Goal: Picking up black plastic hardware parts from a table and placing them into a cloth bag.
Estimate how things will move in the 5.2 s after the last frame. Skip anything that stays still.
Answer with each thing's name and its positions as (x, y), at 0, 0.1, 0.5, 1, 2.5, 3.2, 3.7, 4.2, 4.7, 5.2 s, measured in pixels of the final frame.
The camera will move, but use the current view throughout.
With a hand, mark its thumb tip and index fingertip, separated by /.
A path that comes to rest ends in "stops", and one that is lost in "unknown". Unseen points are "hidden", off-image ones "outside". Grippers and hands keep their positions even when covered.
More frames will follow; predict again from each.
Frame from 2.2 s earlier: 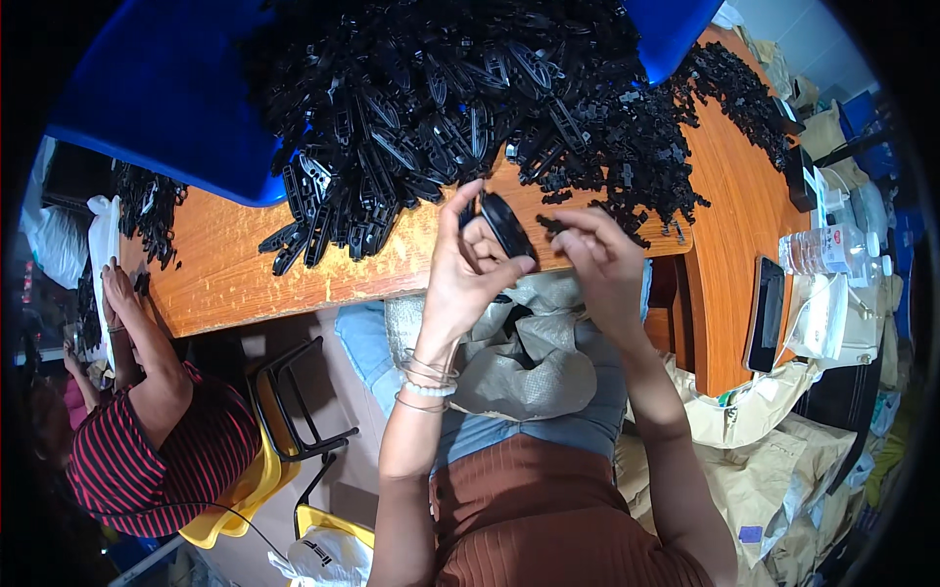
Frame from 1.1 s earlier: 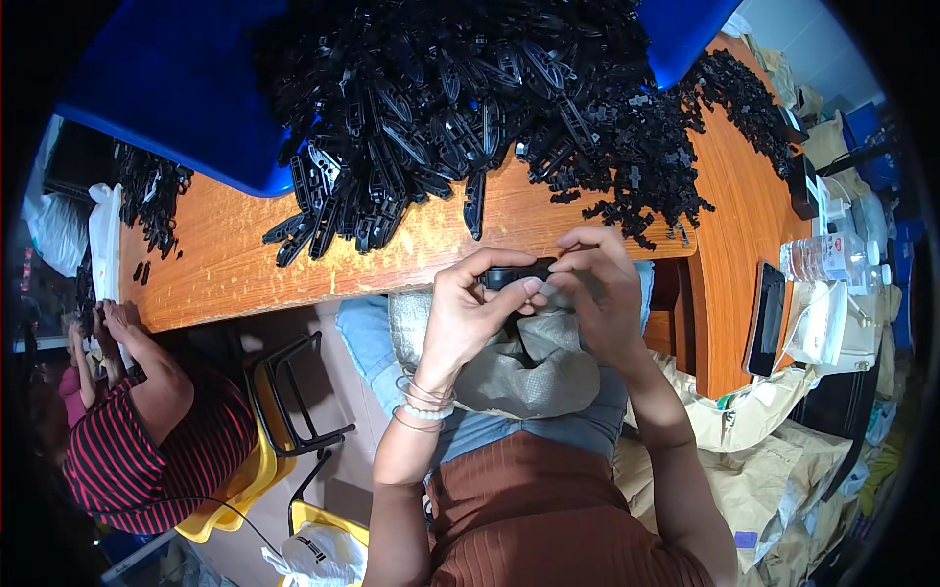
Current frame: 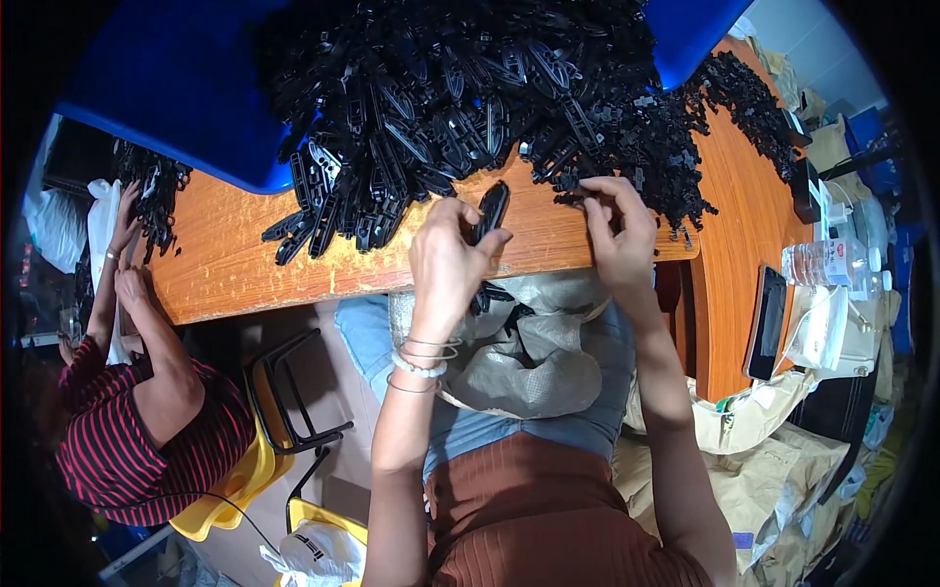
black plastic clip body: (489, 213) (496, 220) (525, 231) (517, 257) hidden hidden hidden hidden hidden hidden
small black plastic insert: (576, 189) (567, 196) (560, 230) hidden hidden hidden hidden hidden hidden hidden
black plastic clip body: hidden hidden hidden hidden (509, 163) (509, 252) (521, 316) hidden hidden hidden
black plastic clip body: hidden hidden hidden hidden hidden (490, 177) (490, 177) (494, 199) (514, 254) (522, 262)
small black plastic insert: hidden hidden hidden hidden hidden hidden hidden (567, 193) (536, 245) hidden
left hand: (495, 233)/(470, 223) (499, 237)/(480, 226) (491, 244)/(503, 215) (523, 267)/(514, 246) (502, 186)/(489, 174) (521, 257)/(518, 241) (505, 240)/(496, 224) (491, 209)/(487, 196) (521, 267)/(515, 238) (525, 273)/(524, 251)
right hand: (590, 200)/(587, 187) (579, 210)/(575, 191) (574, 235)/(569, 226) (557, 260)/(558, 251) (563, 231)/(554, 214) (551, 250)/(544, 235) (553, 273)/(542, 256) (569, 195)/(566, 183) (553, 246)/(546, 235) (551, 269)/(545, 247)

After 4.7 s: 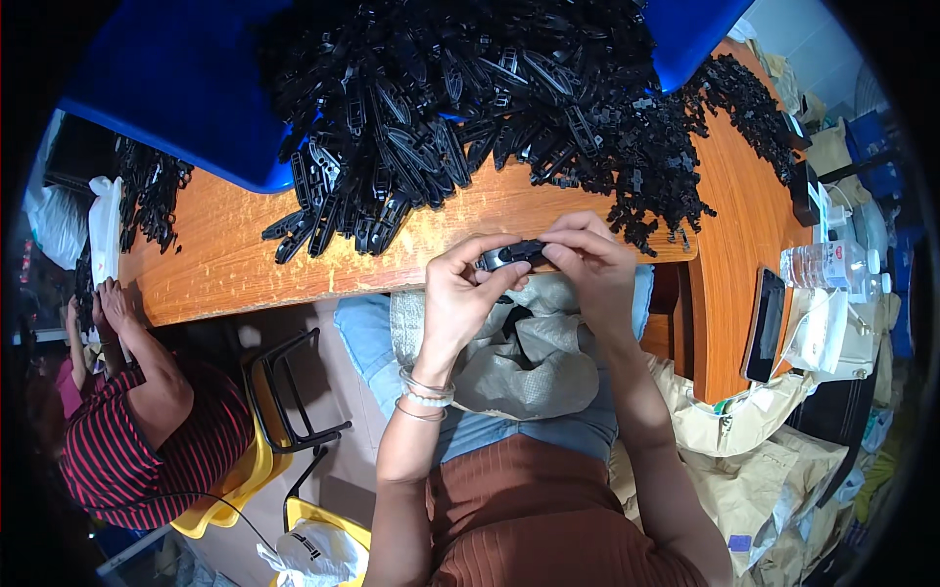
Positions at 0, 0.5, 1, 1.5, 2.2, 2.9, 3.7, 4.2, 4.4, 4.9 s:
black plastic clip body: (513, 255) (520, 263) (529, 270) hidden hidden hidden hidden hidden hidden hidden
black plastic clip body: hidden hidden hidden hidden (495, 193) (516, 266) (516, 286) hidden hidden hidden
small black plastic insert: hidden hidden hidden hidden (564, 209) (543, 251) hidden hidden hidden hidden
left hand: (520, 268)/(514, 239) (524, 273)/(523, 252) (535, 281)/(528, 265) (510, 266)/(502, 254) (491, 216)/(488, 204) (510, 283)/(504, 263) (519, 296)/(514, 279) (538, 201)/(534, 186) (558, 175)/(551, 155) (508, 247)/(493, 209)
right hand: (551, 248)/(544, 236) (549, 270)/(544, 248) (550, 278)/(547, 253) (624, 273)/(628, 261) (575, 230)/(576, 220) (555, 274)/(551, 261) (542, 299)/(540, 276) (568, 231)/(562, 215) (562, 223)/(561, 211) (565, 242)/(553, 226)

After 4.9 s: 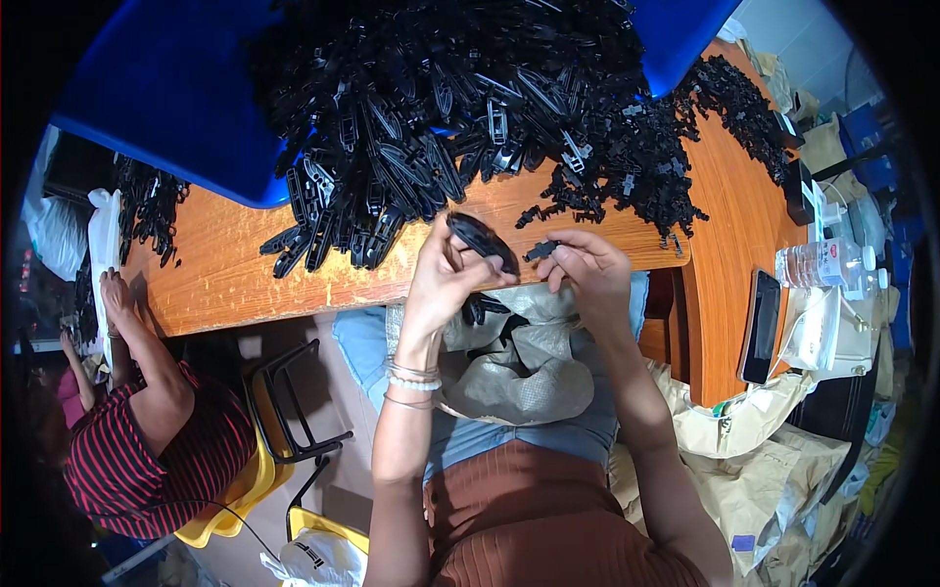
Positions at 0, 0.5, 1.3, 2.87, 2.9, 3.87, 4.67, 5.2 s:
black plastic clip body: (482, 244) (526, 280) (517, 288) hidden hidden hidden hidden hidden
black plastic clip body: hidden hidden hidden (502, 270) (503, 270) (496, 280) (453, 332) hidden
small black plastic insert: hidden hidden hidden hidden hidden hidden (588, 244) (610, 233)
left hand: (498, 259)/(483, 222) (524, 290)/(512, 240) (511, 296)/(513, 281) (507, 277)/(508, 256) (507, 277)/(509, 255) (514, 290)/(512, 269) (450, 332)/(460, 324) (503, 356)/(502, 354)
right hand: (554, 252)/(542, 237) (556, 268)/(548, 252) (538, 299)/(535, 277) (537, 262)/(532, 258) (535, 264)/(530, 258) (531, 290)/(518, 269) (603, 248)/(602, 236) (607, 233)/(611, 221)

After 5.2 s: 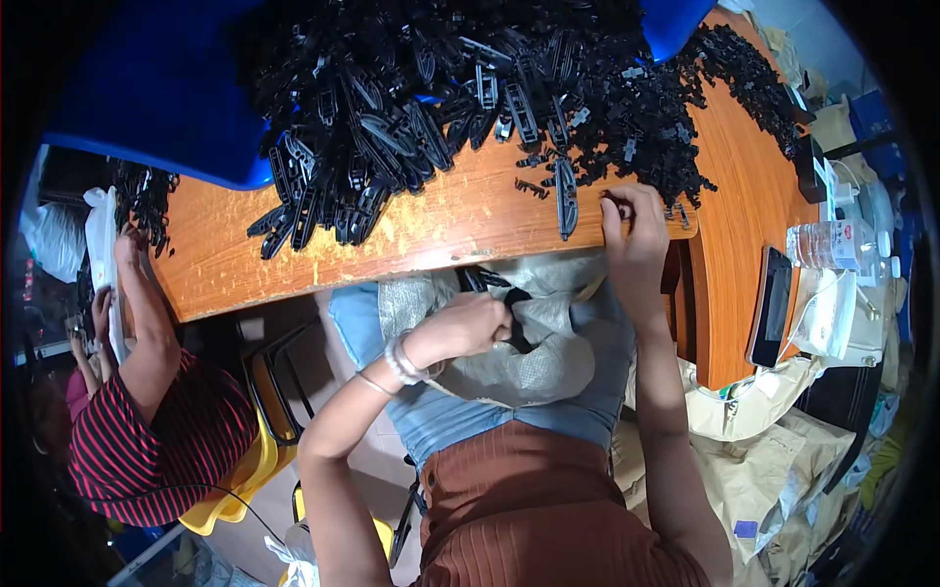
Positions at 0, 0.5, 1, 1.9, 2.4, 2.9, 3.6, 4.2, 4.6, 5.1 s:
black plastic clip body: (566, 195) (553, 177) (534, 260) hidden hidden hidden hidden hidden hidden hidden
small black plastic insert: (615, 203) (622, 201) (557, 261) hidden hidden hidden hidden hidden hidden hidden
black plastic clip body: (367, 214) (367, 214) (367, 214) (367, 214) (367, 214) (367, 214) (383, 202) (364, 215) (384, 206) (372, 231)
grey woven cloth bag: (504, 335) (504, 335) (504, 335) (504, 335) (496, 333) (519, 319) (468, 327) (484, 330) (493, 325) (492, 330)
left hand: (503, 331)/(503, 329) (558, 201)/(546, 176) (536, 281)/(540, 249) (409, 307)/(398, 293) (437, 333)/(418, 314) (394, 253)/(377, 235) (391, 217)/(374, 202) (370, 232)/(351, 219) (394, 223)/(377, 209) (382, 243)/(364, 236)
right hand: (612, 203)/(617, 190) (632, 212)/(625, 189) (582, 266)/(574, 251) (513, 309)/(508, 299) (482, 308)/(486, 307) (496, 274)/(496, 264) (501, 282)/(486, 257) (477, 271)/(481, 258) (489, 266)/(490, 246) (490, 269)/(487, 249)

